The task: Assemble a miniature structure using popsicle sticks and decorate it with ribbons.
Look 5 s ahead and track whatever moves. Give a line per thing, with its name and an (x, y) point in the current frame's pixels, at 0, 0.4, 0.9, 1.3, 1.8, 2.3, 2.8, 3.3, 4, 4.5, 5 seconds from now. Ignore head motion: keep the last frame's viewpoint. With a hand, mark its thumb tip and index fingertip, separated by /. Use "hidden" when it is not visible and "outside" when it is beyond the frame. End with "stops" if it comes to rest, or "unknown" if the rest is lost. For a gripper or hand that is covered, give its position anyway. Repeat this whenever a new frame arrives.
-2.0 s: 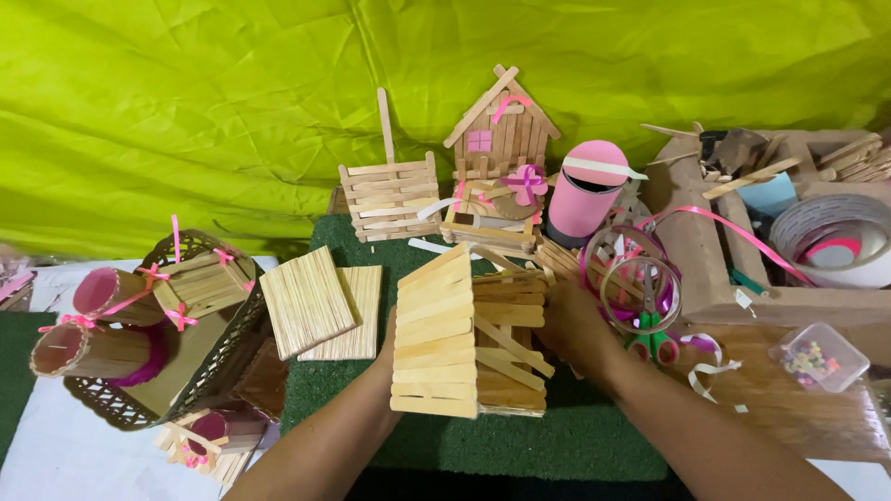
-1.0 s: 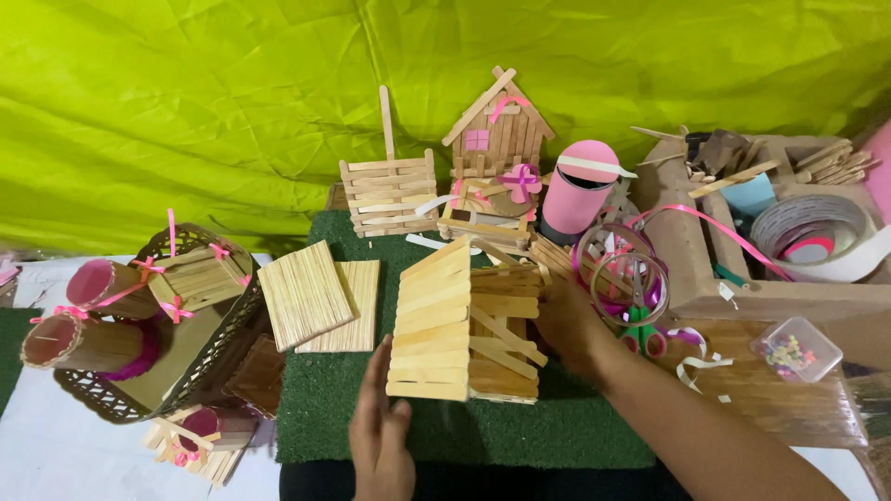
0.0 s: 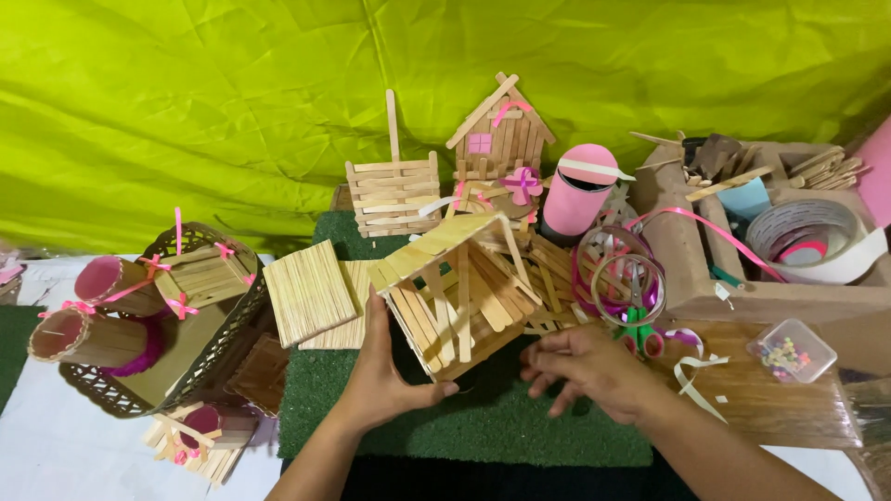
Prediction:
popsicle stick house with half roof and magenta ribbon: (454, 295) (435, 288) (450, 291) (453, 286) (460, 282) (461, 283) (460, 279) (464, 270) (449, 261) stops
left hand: (453, 387)/(370, 283) (419, 359)/(371, 271) (450, 356)/(370, 281) (440, 347)/(376, 270) (437, 338)/(383, 257) (444, 334)/(401, 255) (441, 332)/(396, 249) (428, 306)/(392, 249) (410, 289)/(388, 236) (409, 292)/(379, 234) (411, 309)/(380, 239)
right hand: (531, 362)/(523, 364) (529, 310)/(521, 283) (540, 295)/(498, 280) (555, 294)/(519, 273) (547, 300)/(512, 269) (543, 309)/(512, 281) (541, 307)/(516, 272) (544, 295)/(515, 269) (529, 290)/(505, 260) (543, 296)/(518, 273) (519, 300)/(523, 279)

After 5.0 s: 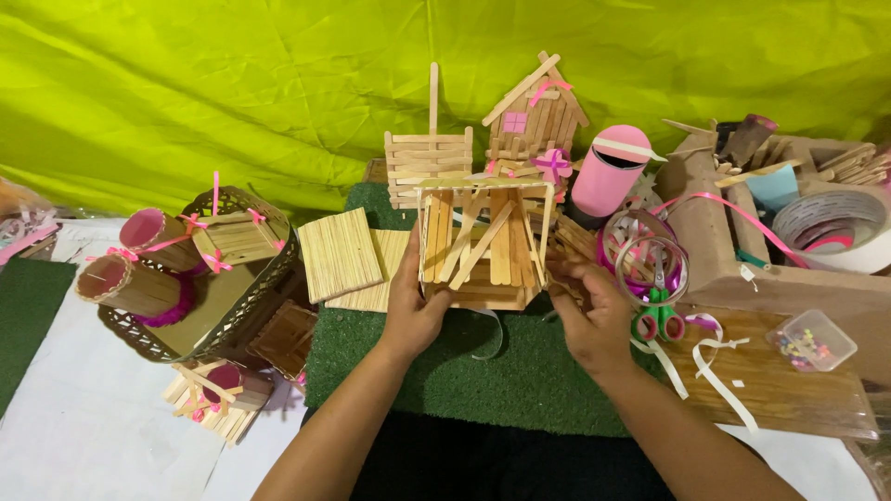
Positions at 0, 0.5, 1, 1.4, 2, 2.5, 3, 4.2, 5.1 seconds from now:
popsicle stick house with half roof and magenta ribbon: (483, 246) (484, 247) (487, 248) (483, 246) (481, 250) (479, 259) (479, 261) (473, 270) (484, 278)
left hand: (440, 292)/(416, 221) (441, 282)/(426, 221) (443, 276)/(425, 219) (443, 280)/(422, 218) (452, 318)/(404, 243) (511, 350)/(504, 338) (497, 341)/(508, 320) (487, 349)/(514, 336) (505, 349)/(513, 341)
right hand: (546, 291)/(552, 270) (525, 319)/(533, 320) (516, 309)/(523, 311) (520, 312)/(532, 309) (545, 315)/(547, 305) (530, 228)/(534, 222) (527, 240)/(521, 228) (544, 271)/(517, 261) (545, 237)/(523, 252)

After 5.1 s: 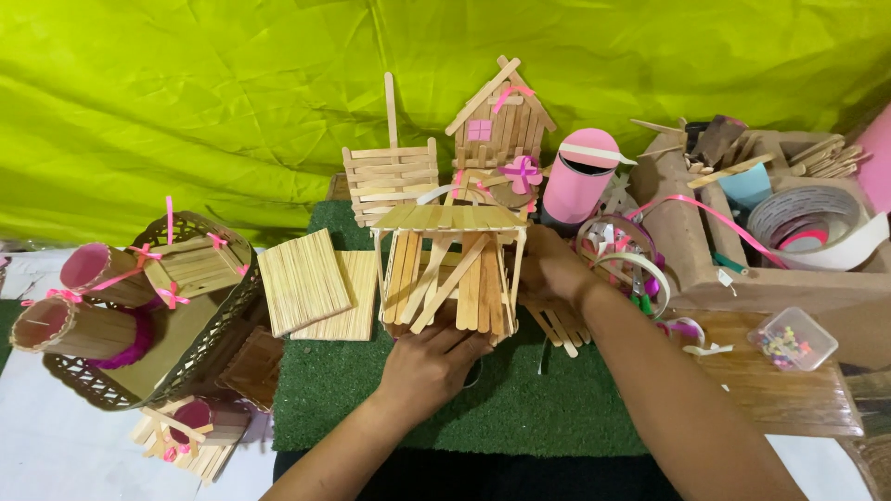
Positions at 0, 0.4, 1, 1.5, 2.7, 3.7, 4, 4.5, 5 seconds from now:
popsicle stick house with half roof and magenta ribbon: (448, 274) (451, 271) (446, 273) (444, 274) (444, 274) (445, 270) (428, 270) (444, 228) (443, 228)
left hand: (479, 344)/(486, 336) (479, 344)/(486, 334) (473, 351)/(479, 337) (480, 339)/(461, 355) (479, 336)/(470, 342) (414, 339)/(370, 307) (378, 312)/(389, 326) (383, 216)/(401, 226) (418, 236)/(408, 229)
right hand: (510, 229)/(491, 245) (507, 224)/(492, 236) (487, 261)/(487, 261) (494, 266)/(495, 270) (495, 262)/(484, 260) (514, 255)/(495, 247) (513, 268)/(492, 249) (513, 276)/(506, 244) (518, 283)/(515, 269)

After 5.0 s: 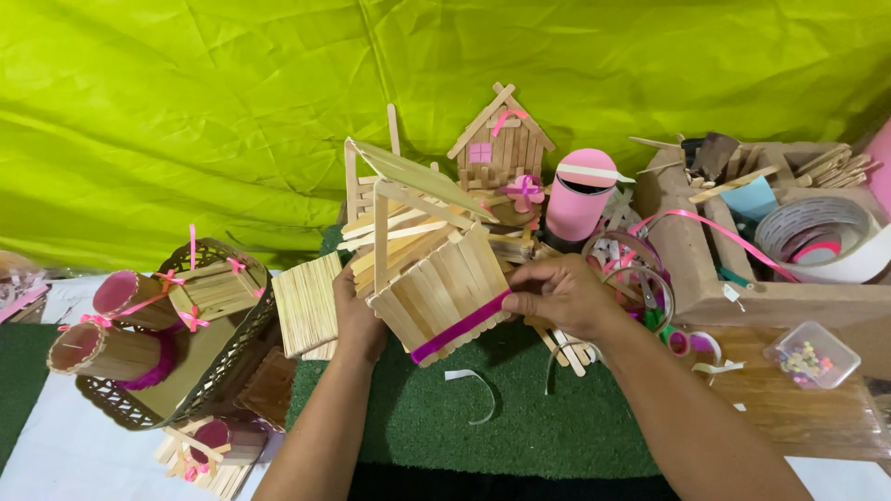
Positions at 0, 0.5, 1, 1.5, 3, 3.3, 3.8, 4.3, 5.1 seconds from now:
popsicle stick house with half roof and magenta ribbon: (425, 255) (426, 257) (425, 257) (423, 258) (438, 270) (435, 271) (433, 269) (433, 272) (440, 273)
left hand: (407, 261)/(397, 255) (399, 267)/(388, 262) (396, 269)/(383, 268) (385, 266)/(378, 278) (454, 371)/(424, 330) (473, 344)/(463, 328) (470, 332)/(472, 312) (463, 338)/(462, 321) (469, 340)/(453, 325)
right hand: (504, 305)/(501, 291) (501, 306)/(498, 289) (499, 308)/(495, 295) (498, 313)/(496, 300) (508, 301)/(506, 265) (505, 294)/(501, 263) (501, 303)/(489, 264) (499, 307)/(486, 283) (483, 331)/(470, 287)

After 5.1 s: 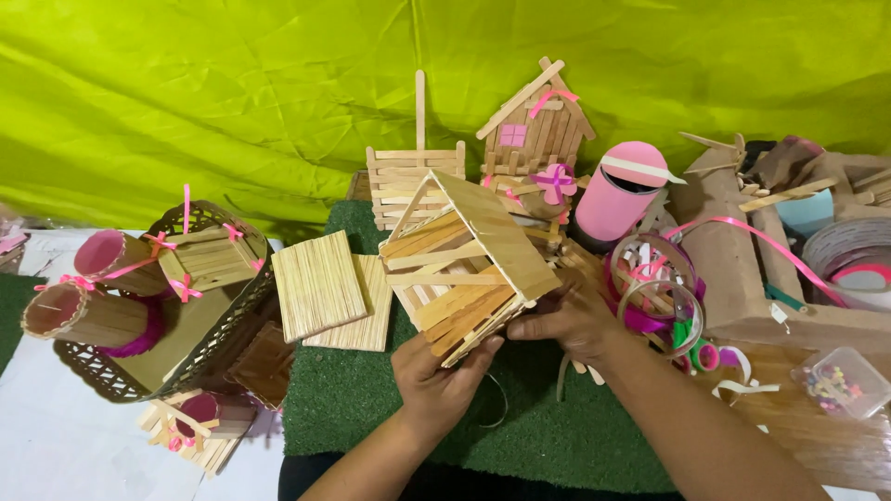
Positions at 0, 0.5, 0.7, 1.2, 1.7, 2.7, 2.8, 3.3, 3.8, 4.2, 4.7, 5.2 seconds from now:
left hand: (494, 342)/(479, 325) (494, 341)/(483, 332) (494, 340)/(482, 330) (498, 342)/(492, 334) (497, 344)/(491, 336) (499, 336)/(486, 325) (500, 336)/(486, 326) (500, 337)/(488, 329) (501, 344)/(488, 332) (501, 346)/(491, 336) (495, 348)/(490, 342) (492, 355)/(486, 352)
right hand: (508, 332)/(496, 282) (505, 336)/(495, 286) (510, 335)/(495, 278) (507, 334)/(500, 292) (514, 332)/(507, 297) (514, 332)/(504, 292) (513, 333)/(503, 294) (513, 335)/(508, 298) (514, 338)/(509, 303) (515, 337)/(512, 299) (517, 332)/(516, 301) (520, 333)/(528, 306)

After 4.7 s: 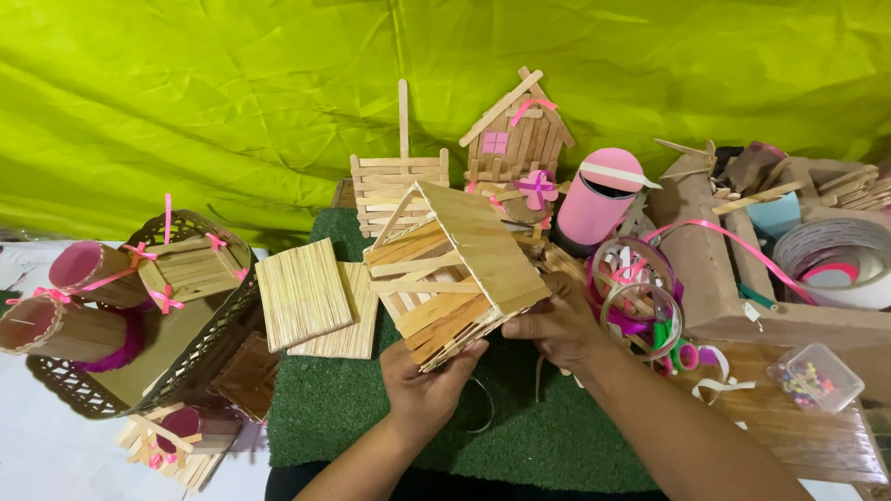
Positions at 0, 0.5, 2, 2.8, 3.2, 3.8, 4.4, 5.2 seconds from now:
right hand: (503, 330)/(501, 301) (505, 332)/(513, 306) (521, 314)/(520, 301) (518, 313)/(519, 301) (517, 314)/(521, 311) (516, 314)/(520, 309) (522, 309)/(514, 283) (527, 308)/(541, 322)

